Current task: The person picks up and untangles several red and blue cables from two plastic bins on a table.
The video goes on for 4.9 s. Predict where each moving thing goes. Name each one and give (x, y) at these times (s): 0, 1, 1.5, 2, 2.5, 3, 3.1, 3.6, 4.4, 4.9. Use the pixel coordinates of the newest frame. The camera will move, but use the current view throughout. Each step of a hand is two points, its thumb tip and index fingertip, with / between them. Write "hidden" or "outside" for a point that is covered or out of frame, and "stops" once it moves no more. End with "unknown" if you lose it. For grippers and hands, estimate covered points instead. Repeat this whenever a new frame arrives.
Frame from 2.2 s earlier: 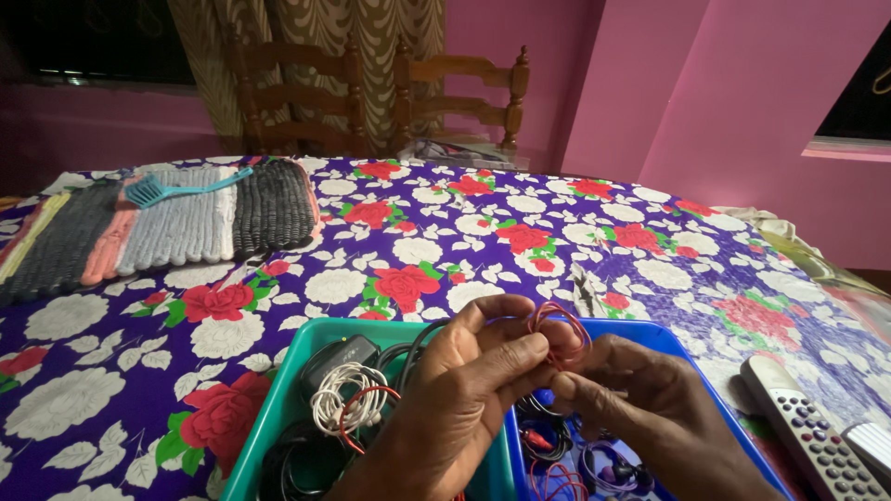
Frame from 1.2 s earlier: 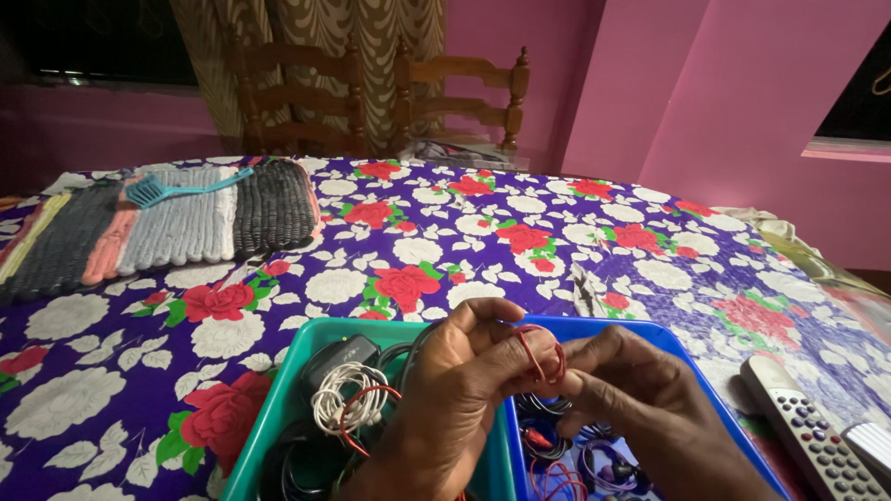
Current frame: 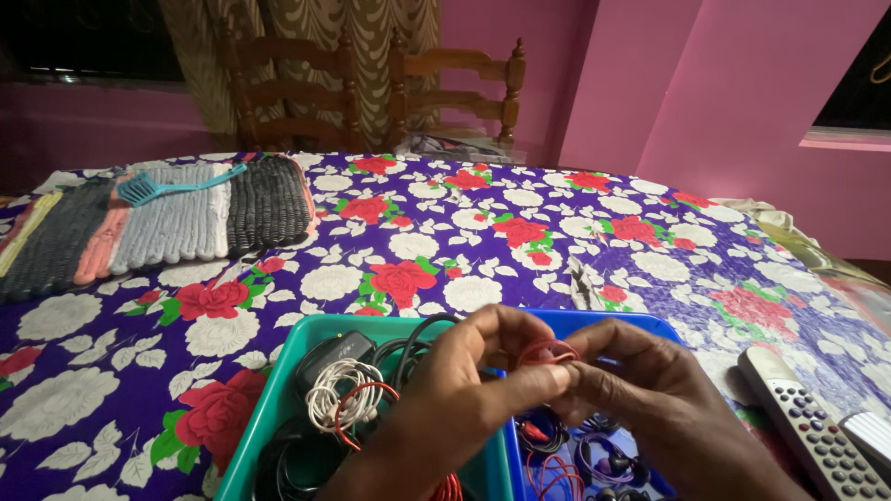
thin red coiled cable: (546, 358) (528, 333) (537, 336) (546, 349) (551, 350) (537, 353) (537, 364) (570, 382) (544, 411) (559, 435)
left hand: (560, 372)/(551, 347) (504, 310)/(532, 327) (518, 315)/(545, 331) (535, 331)/(556, 341) (571, 383)/(572, 355) (538, 363)/(543, 347) (526, 356)/(536, 352) (574, 377)/(572, 364) (536, 413)/(530, 406) (545, 420)/(538, 413)
right hand: (585, 370)/(566, 368) (620, 366)/(612, 349) (549, 459)/(537, 416) (591, 378)/(585, 362) (597, 354)/(587, 356) (578, 380)/(573, 371) (572, 398)/(568, 382) (614, 420)/(574, 376) (672, 385)/(666, 369) (654, 430)/(636, 407)

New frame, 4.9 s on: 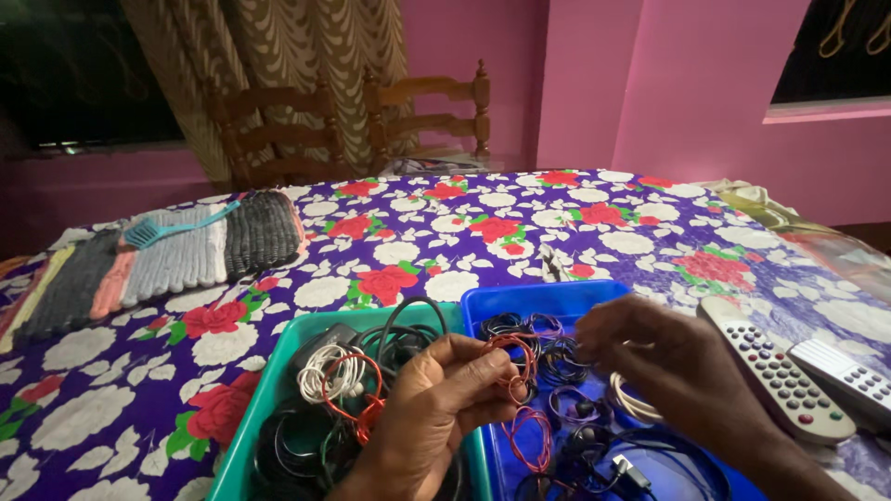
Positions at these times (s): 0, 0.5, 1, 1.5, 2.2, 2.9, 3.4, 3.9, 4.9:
thin red coiled cable: (511, 366) (505, 363) (543, 360) (548, 392) (573, 413) (549, 364) (547, 364) (563, 387) (554, 376)
left hand: (495, 351)/(495, 353) (495, 351)/(490, 354) (494, 364)/(494, 363) (516, 392)/(521, 390) (534, 412)/(534, 409) (516, 385)/(531, 378) (514, 377)/(538, 378) (529, 393)/(546, 392) (515, 395)/(508, 361)
right hand: (595, 355)/(581, 341) (567, 446)/(549, 424) (607, 414)/(592, 388) (570, 382)/(547, 371) (597, 350)/(589, 338) (593, 355)/(589, 332) (591, 347)/(580, 331) (611, 330)/(600, 323) (588, 357)/(587, 334)

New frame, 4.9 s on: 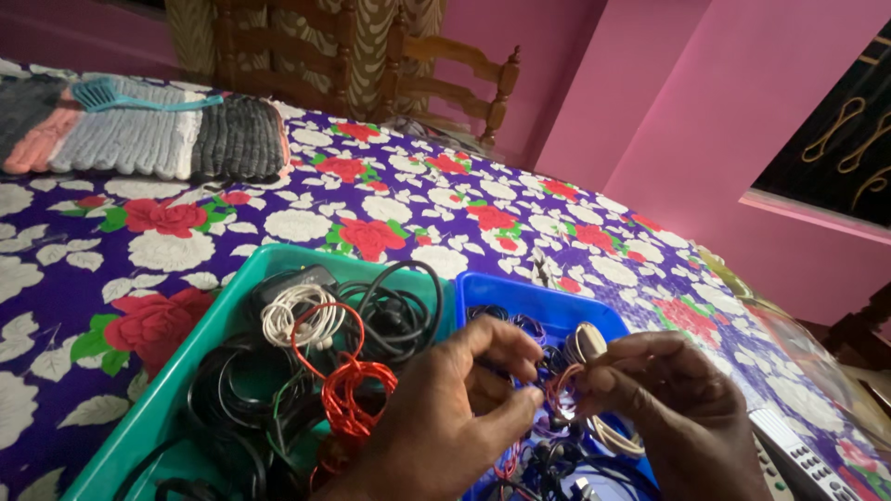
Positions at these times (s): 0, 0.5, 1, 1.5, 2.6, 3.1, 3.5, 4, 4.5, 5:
thin red coiled cable: (564, 392) (561, 400) (563, 439) (539, 369) (548, 415) (547, 405) (547, 403) (569, 393) (569, 403) (562, 404)
left hand: (537, 404)/(530, 364) (551, 391)/(560, 392) (565, 425)/(557, 417) (515, 346)/(519, 346) (546, 402)/(534, 393) (544, 399)/(531, 389) (547, 396)/(530, 377) (539, 374)/(548, 359) (554, 388)/(563, 383) (556, 408)/(552, 394)
right hand: (609, 382)/(611, 359) (605, 388)/(607, 367) (609, 397)/(611, 396) (577, 437)/(584, 435) (589, 384)/(578, 383) (575, 420)/(550, 386) (579, 410)/(563, 383) (593, 382)/(572, 365) (590, 390)/(569, 371) (580, 399)/(562, 378)

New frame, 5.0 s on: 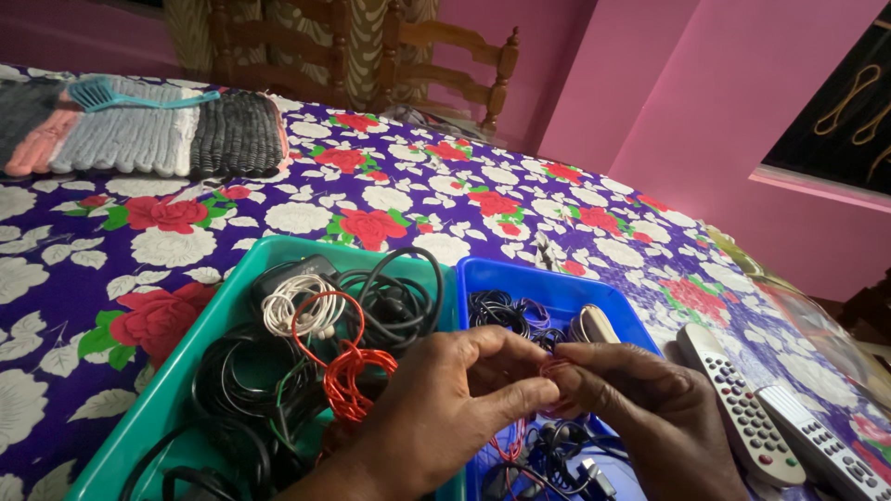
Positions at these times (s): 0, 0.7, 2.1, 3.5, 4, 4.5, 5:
thin red coiled cable: (558, 385) (526, 384) (641, 490) stops
thin red looped cable: (508, 441) (508, 441) (508, 441) (537, 439) (579, 339) (549, 343) (561, 317)
left hand: (553, 390)/(549, 377) (528, 388)/(517, 334) (538, 375)/(527, 316) (523, 357)/(531, 323) (603, 263)/(570, 233) (538, 372)/(543, 368) (523, 353)/(548, 311)
right hand: (579, 381)/(561, 361) (540, 409)/(540, 361) (651, 472)/(640, 465) (559, 415)/(570, 408) (606, 310)/(593, 294) (580, 341)/(576, 270) (605, 288)/(599, 270)

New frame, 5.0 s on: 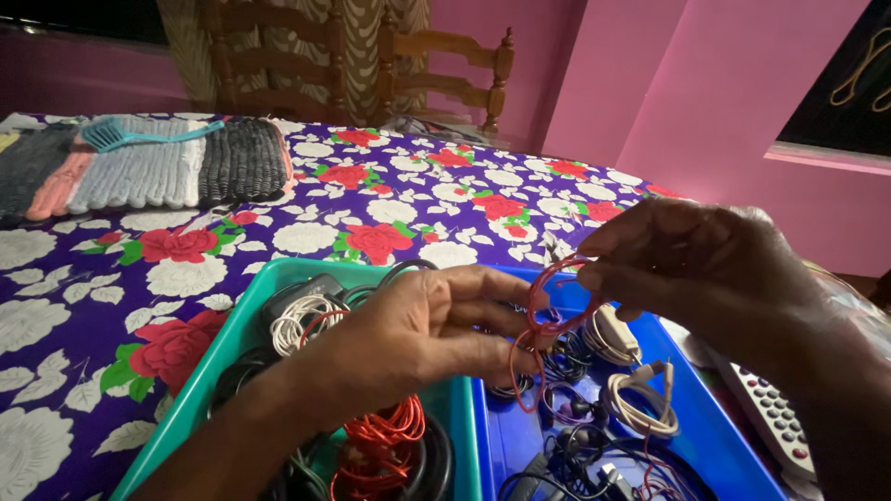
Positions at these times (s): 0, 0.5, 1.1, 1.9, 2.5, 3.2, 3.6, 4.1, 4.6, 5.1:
thin red looped cable: (551, 313) (488, 308) (477, 323) (521, 298) (502, 291) (488, 293) (476, 288) (473, 286) (472, 278) (454, 284)
left hand: (513, 353)/(540, 308) (487, 306)/(472, 311) (492, 308)/(460, 304) (508, 313)/(509, 305) (486, 297)/(496, 293) (493, 307)/(499, 311) (476, 295)/(479, 299) (486, 300)/(486, 302) (468, 274)/(485, 281) (446, 271)/(462, 287)
right hand: (599, 279)/(592, 260) (547, 334)/(549, 304) (498, 367)/(516, 324) (553, 314)/(544, 278) (573, 279)/(569, 272) (567, 273)/(551, 275) (541, 318)/(550, 288) (540, 273)/(531, 262) (574, 246)/(562, 221) (575, 252)/(559, 254)

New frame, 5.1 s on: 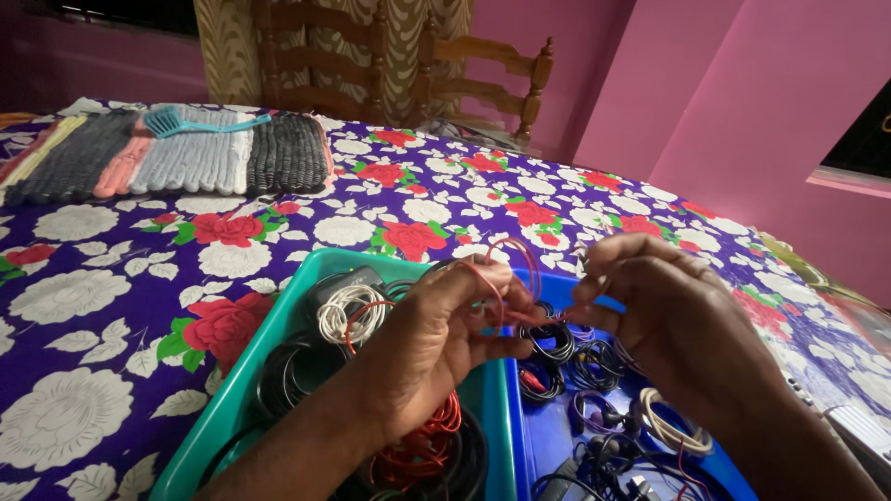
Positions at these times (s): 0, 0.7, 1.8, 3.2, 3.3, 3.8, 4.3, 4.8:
thin red looped cable: (512, 283) (508, 297) (475, 275) (517, 322) (516, 319) (504, 323) (546, 343) (531, 321)
left hand: (497, 271)/(508, 287) (514, 290)/(526, 305) (439, 228)/(450, 264) (504, 283)/(516, 331) (509, 272)/(524, 333) (501, 282)/(485, 325) (530, 316)/(538, 365) (518, 292)/(516, 337)
right hand: (619, 262)/(603, 263) (523, 336)/(538, 298) (595, 285)/(569, 280) (562, 325)/(543, 340) (553, 325)/(542, 328) (629, 238)/(598, 199) (616, 265)/(586, 240) (555, 326)/(528, 295)

